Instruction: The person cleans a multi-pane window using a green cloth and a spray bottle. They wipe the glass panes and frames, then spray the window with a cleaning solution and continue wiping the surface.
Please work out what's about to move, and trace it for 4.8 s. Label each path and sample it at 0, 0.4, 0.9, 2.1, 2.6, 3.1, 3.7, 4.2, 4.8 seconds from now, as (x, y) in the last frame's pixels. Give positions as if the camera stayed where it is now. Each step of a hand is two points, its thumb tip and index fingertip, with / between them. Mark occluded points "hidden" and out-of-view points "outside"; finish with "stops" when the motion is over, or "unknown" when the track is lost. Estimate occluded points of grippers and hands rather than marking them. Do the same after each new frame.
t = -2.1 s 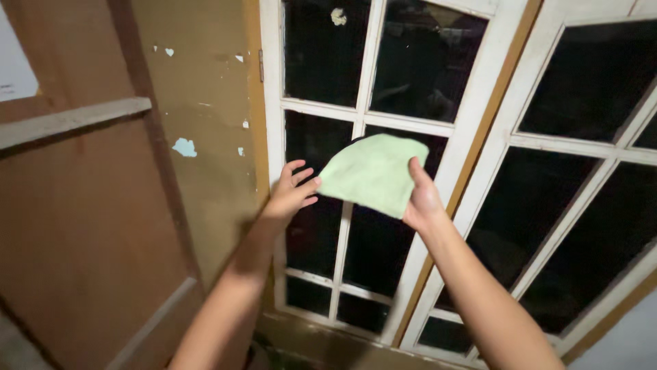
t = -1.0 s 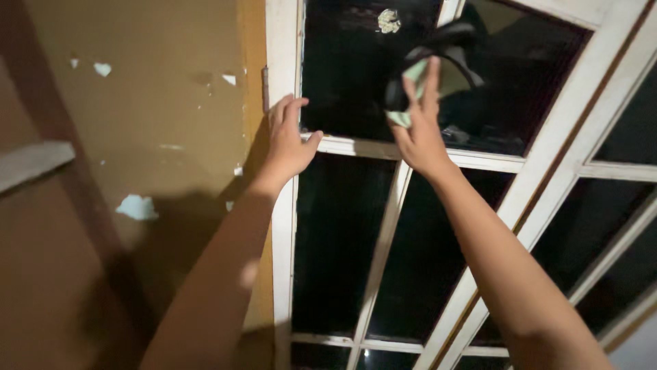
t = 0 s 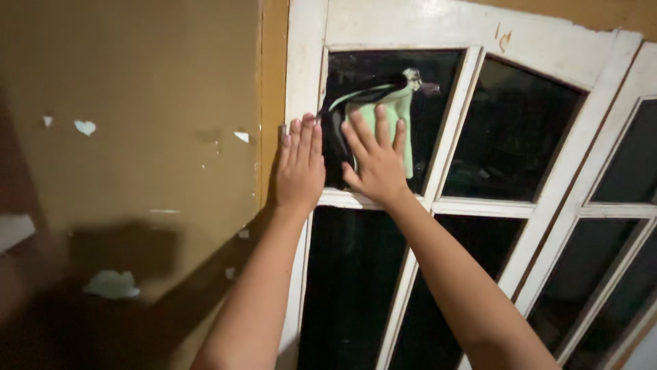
green cloth with black trim: (372, 125) (394, 91) (383, 131) (362, 117) (404, 107) (383, 149) (357, 141) (380, 96) (403, 103)
left hand: (318, 154)/(314, 124) (303, 145)/(301, 113) (303, 145)/(304, 114) (308, 154)/(310, 121) (313, 152)/(314, 121) (313, 160)/(314, 128) (309, 154)/(308, 125) (307, 155)/(307, 124) (311, 156)/(312, 126)
right hand: (346, 165)/(347, 122) (371, 131)/(366, 87) (373, 165)/(359, 128) (341, 151)/(338, 111) (380, 142)/(378, 99) (378, 182)/(363, 149) (346, 171)/(334, 138) (349, 134)/(348, 92) (374, 137)/(376, 99)

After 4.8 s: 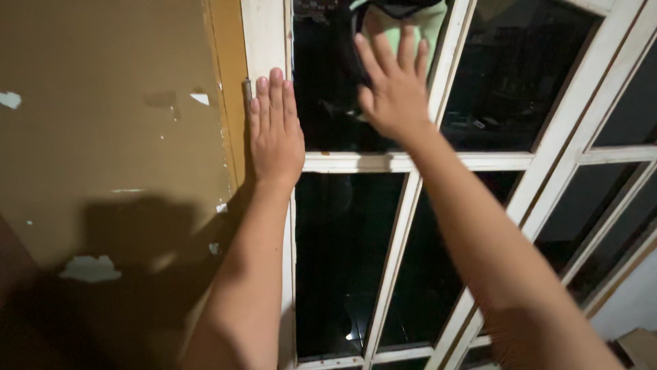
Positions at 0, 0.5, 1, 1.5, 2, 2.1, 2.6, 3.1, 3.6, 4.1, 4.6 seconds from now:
green cloth with black trim: (395, 41) (376, 101) (344, 100) (473, 115) (578, 104) (524, 96) (501, 82) (455, 105) (477, 42) (506, 76) (457, 102)
left hand: (288, 118)/(284, 80) (294, 119)/(287, 81) (296, 119)/(290, 82) (298, 127)/(302, 82) (397, 145)/(392, 90) (414, 144)/(406, 88) (403, 127)/(395, 83) (399, 126)/(396, 84) (397, 126)/(394, 83) (397, 130)/(393, 86) (403, 133)/(400, 90)
right hand: (362, 89)/(362, 39) (369, 138)/(352, 98) (338, 141)/(318, 98) (457, 154)/(448, 108) (558, 117)/(579, 70) (506, 116)/(522, 70) (462, 113)/(476, 69) (438, 139)/(431, 102) (435, 76)/(450, 27) (477, 113)/(482, 69) (439, 138)/(433, 101)

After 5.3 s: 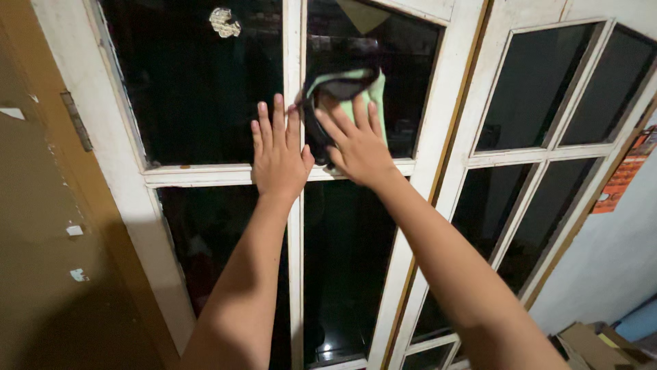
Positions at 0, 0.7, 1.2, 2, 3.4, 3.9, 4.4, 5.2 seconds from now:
green cloth with black trim: (345, 113) (344, 82) (391, 50) (401, 56) (358, 81) (406, 64) (393, 109) (377, 111)
right hand: (330, 148)/(319, 109) (327, 121)/(320, 77) (358, 91)/(361, 43) (368, 89)/(377, 42) (340, 118)/(335, 73) (372, 103)/(378, 55) (379, 146)/(369, 106) (380, 145)/(355, 116)

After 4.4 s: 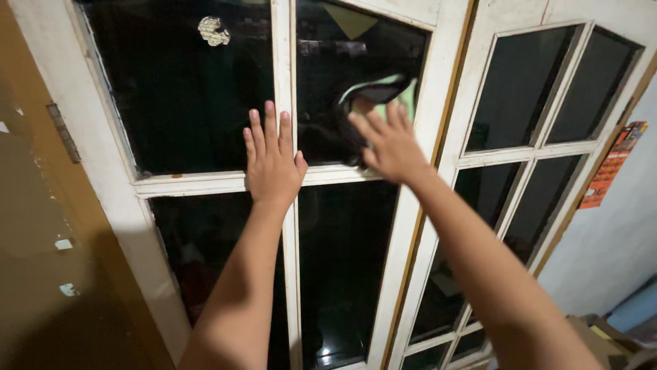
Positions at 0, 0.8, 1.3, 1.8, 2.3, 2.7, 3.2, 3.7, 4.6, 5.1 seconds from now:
green cloth with black trim: (376, 115) (360, 117) (415, 170) (538, 204) (595, 175) (590, 136) (558, 90) (479, 95) (500, 104) (474, 100)
left hand: (300, 156)/(282, 111) (298, 154)/(283, 108) (299, 157)/(283, 113) (406, 208)/(403, 175) (473, 173)/(479, 142) (472, 135)/(472, 97) (443, 112)/(453, 83) (441, 113)/(450, 84) (438, 116)/(443, 85) (443, 120)/(449, 91)
right hand: (364, 151)/(353, 113) (365, 150)/(340, 123) (420, 174)/(409, 150) (555, 190)/(545, 189) (617, 164)/(603, 161) (608, 124)/(599, 117) (560, 89)/(565, 69) (460, 118)/(465, 89) (490, 133)/(488, 106) (459, 127)/(460, 98)

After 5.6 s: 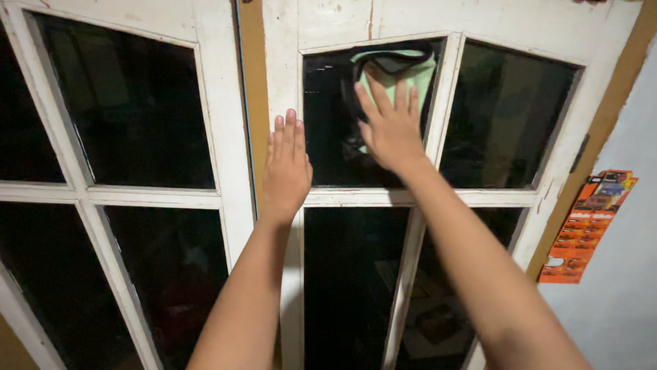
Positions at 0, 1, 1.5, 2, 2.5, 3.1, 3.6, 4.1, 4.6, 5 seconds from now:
green cloth with black trim: (390, 95) (357, 156) (366, 104) (392, 116) (351, 152) (336, 142) (371, 104) (383, 124) (331, 146) (360, 94)
left hand: (301, 155)/(298, 119) (312, 166)/(309, 131) (299, 159)/(294, 123) (288, 157)/(290, 124) (294, 163)/(292, 128) (292, 162)/(290, 131) (295, 162)/(292, 128) (293, 160)/(291, 126) (280, 156)/(276, 122) (272, 157)/(270, 122)
right hand: (361, 127)/(358, 86) (343, 185)/(334, 150) (332, 132)/(334, 91) (363, 146)/(365, 108) (343, 184)/(327, 151) (322, 178)/(311, 143) (338, 135)/(338, 95) (367, 155)/(357, 118) (327, 180)/(310, 148) (326, 126)/(327, 86)

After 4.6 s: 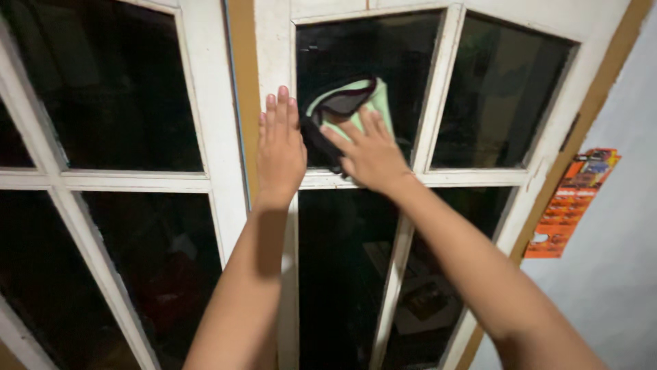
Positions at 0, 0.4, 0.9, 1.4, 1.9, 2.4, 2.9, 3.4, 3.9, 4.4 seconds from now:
green cloth with black trim: (349, 123) (382, 64) (402, 74) (401, 103) (368, 124) (539, 121) (539, 109) (496, 108) (476, 72) (511, 72)
left hand: (294, 135)/(291, 97) (286, 136)/(284, 97) (296, 135)/(295, 97) (314, 135)/(315, 96) (310, 135)/(310, 98) (360, 139)/(344, 98) (457, 144)/(446, 103) (440, 143)/(433, 101) (421, 144)/(412, 103) (417, 142)/(411, 101)
right hand: (344, 161)/(326, 126) (344, 102)/(346, 56) (373, 115)/(369, 72) (393, 140)/(377, 104) (366, 156)/(347, 130) (522, 150)/(521, 117) (514, 129)/(520, 94) (479, 141)/(472, 108) (444, 102)/(453, 61) (486, 109)/(486, 71)

